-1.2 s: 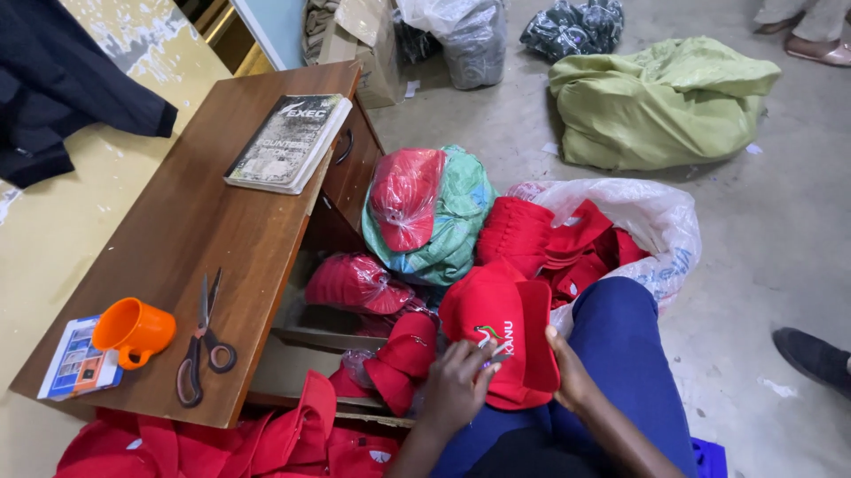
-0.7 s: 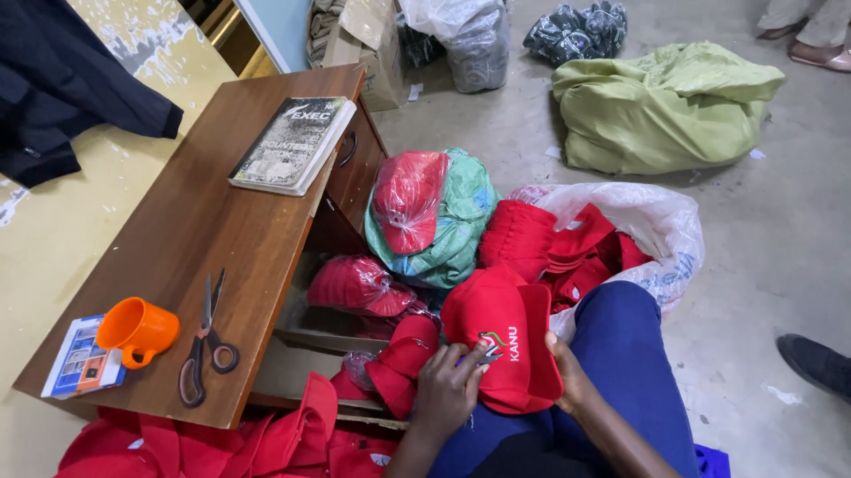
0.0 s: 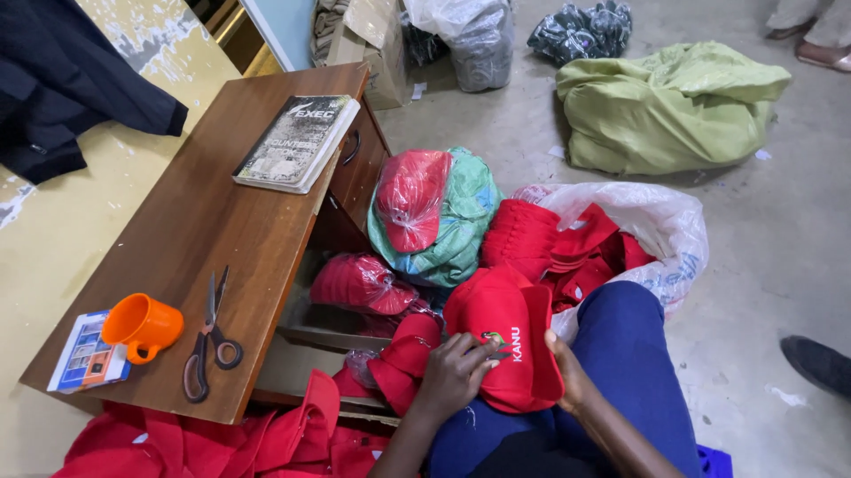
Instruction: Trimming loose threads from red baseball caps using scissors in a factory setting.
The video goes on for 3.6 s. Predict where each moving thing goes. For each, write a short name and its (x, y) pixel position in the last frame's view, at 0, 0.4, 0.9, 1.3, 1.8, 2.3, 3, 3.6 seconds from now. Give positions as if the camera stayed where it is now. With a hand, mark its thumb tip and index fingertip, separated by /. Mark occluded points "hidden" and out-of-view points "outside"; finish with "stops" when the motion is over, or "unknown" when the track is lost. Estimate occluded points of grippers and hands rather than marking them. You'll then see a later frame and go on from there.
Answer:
small thread snips: (493, 355) (490, 353) (494, 354) (475, 352) stops
left hand: (492, 362)/(498, 342) (489, 359)/(494, 344) (489, 360)/(496, 347) (480, 357)/(480, 334) stops
right hand: (546, 333)/(511, 327) (550, 335)/(511, 327) (558, 346)/(514, 334) (551, 353)/(514, 324) (552, 357)/(512, 326) stops

